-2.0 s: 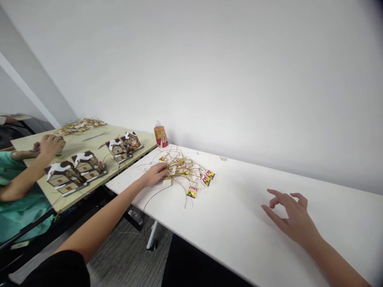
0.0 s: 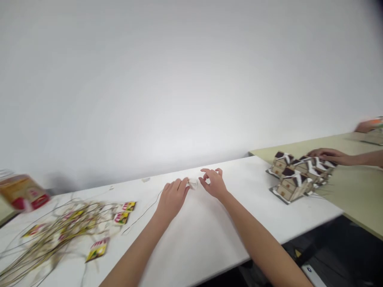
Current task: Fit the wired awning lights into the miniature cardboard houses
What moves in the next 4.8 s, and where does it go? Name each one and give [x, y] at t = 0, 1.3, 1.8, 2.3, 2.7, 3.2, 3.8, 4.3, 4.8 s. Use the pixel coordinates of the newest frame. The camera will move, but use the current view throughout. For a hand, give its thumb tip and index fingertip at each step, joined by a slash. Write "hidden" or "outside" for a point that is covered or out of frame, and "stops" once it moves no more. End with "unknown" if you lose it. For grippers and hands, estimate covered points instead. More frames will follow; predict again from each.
wired striped awning light: [193, 183] [196, 197] [188, 193] [188, 192] [190, 191] [189, 192] [189, 193] [189, 193] [193, 184]
miniature cardboard house: [291, 185] [273, 170] [210, 178] [200, 195] [198, 199] [194, 204] [194, 203] [193, 203] [190, 200]
left hand: [186, 187]/[188, 181] [191, 202]/[193, 194] [185, 199]/[186, 188] [186, 199]/[186, 191] [186, 199]/[189, 197] [185, 199]/[188, 201] [184, 199]/[188, 202] [185, 199]/[188, 203] [177, 195]/[183, 191]
right hand: [202, 178]/[201, 173] [266, 167]/[277, 155] [218, 169]/[222, 158] [204, 181]/[201, 175] [199, 180]/[197, 178] [196, 193]/[192, 190] [196, 192]/[190, 190] [196, 191]/[189, 190] [200, 184]/[196, 182]

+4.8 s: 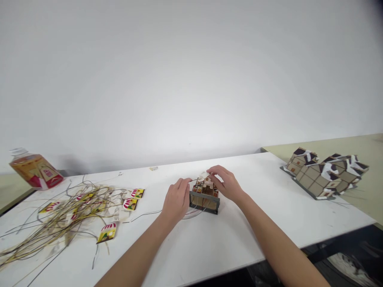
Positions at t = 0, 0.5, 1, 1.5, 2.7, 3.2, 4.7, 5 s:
wired striped awning light: [204, 175] [220, 163] [235, 155] [237, 153] [224, 160] [222, 161] [219, 163] [219, 163]
miniature cardboard house: [205, 194] [205, 194] [205, 194] [205, 194] [205, 194] [210, 192] [210, 200] [210, 200]
left hand: [187, 186]/[193, 182] [186, 185]/[191, 183] [187, 185]/[190, 185] [186, 183]/[190, 181] [203, 197]/[210, 197] [205, 200]/[209, 194] [196, 200]/[208, 187] [196, 200]/[207, 191]
right hand: [212, 176]/[207, 173] [226, 163]/[224, 160] [240, 154]/[239, 154] [242, 153]/[241, 154] [228, 158]/[227, 159] [226, 159]/[225, 160] [224, 160]/[222, 161] [223, 160]/[222, 161]

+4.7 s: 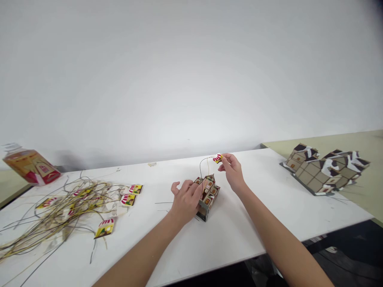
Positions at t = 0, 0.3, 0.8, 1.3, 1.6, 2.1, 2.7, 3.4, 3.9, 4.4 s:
miniature cardboard house: [207, 196] [207, 196] [206, 196] [207, 197] [206, 197] [206, 196] [197, 195] [192, 194] stops
left hand: [193, 196]/[206, 183] [193, 196]/[205, 187] [193, 195]/[203, 187] [192, 195]/[204, 184] [193, 197]/[206, 186] [193, 199]/[207, 185] [193, 192]/[197, 176] [187, 190]/[183, 171] stops
right hand: [222, 156]/[221, 157] [222, 156]/[221, 157] [222, 157]/[220, 157] [222, 157]/[221, 158] [221, 157]/[220, 158] [221, 157]/[220, 158] [221, 160]/[221, 159] [218, 161]/[219, 160] stops

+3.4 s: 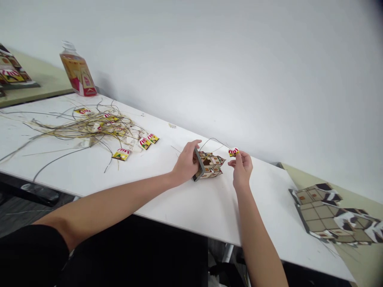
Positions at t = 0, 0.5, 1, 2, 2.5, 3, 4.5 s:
wired striped awning light: [233, 152] [231, 152] [230, 152] [219, 153] [218, 155] [218, 156] hidden
left hand: [197, 161]/[202, 143] [199, 160]/[199, 144] [198, 163]/[200, 145] [199, 164]/[193, 140] [202, 165]/[195, 142] [200, 166]/[201, 147] [202, 166]/[201, 147]
right hand: [238, 152]/[237, 153] [235, 153]/[234, 153] [235, 153]/[233, 153] [226, 155]/[225, 153] [227, 156]/[225, 156] [216, 159]/[214, 158] [213, 160]/[206, 161]

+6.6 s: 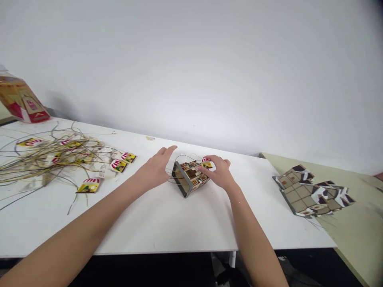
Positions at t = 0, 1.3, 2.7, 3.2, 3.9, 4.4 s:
wired striped awning light: [207, 163] [200, 172] [205, 168] [201, 171] [212, 189] [212, 191]
left hand: [162, 171]/[177, 150] [193, 179]/[193, 177] [126, 171]/[127, 170] [173, 185]/[176, 185] [185, 186]/[184, 192] [181, 184]/[173, 192]
right hand: [199, 167]/[203, 161] [191, 180]/[196, 169] [197, 167]/[203, 167] [190, 176]/[197, 166] [210, 183]/[212, 178] [214, 190]/[211, 188]

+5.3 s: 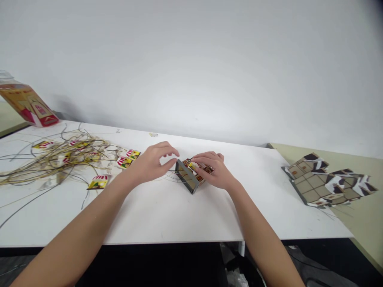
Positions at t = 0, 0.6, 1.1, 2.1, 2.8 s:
left hand: [176, 159]/[179, 158] [184, 174]/[195, 169] [185, 175]/[193, 170] [199, 185]/[192, 175] [201, 185]/[191, 175]
right hand: [197, 167]/[192, 164] [197, 164]/[195, 164] [196, 163]/[197, 166] [200, 164]/[199, 169] [200, 163]/[200, 169]

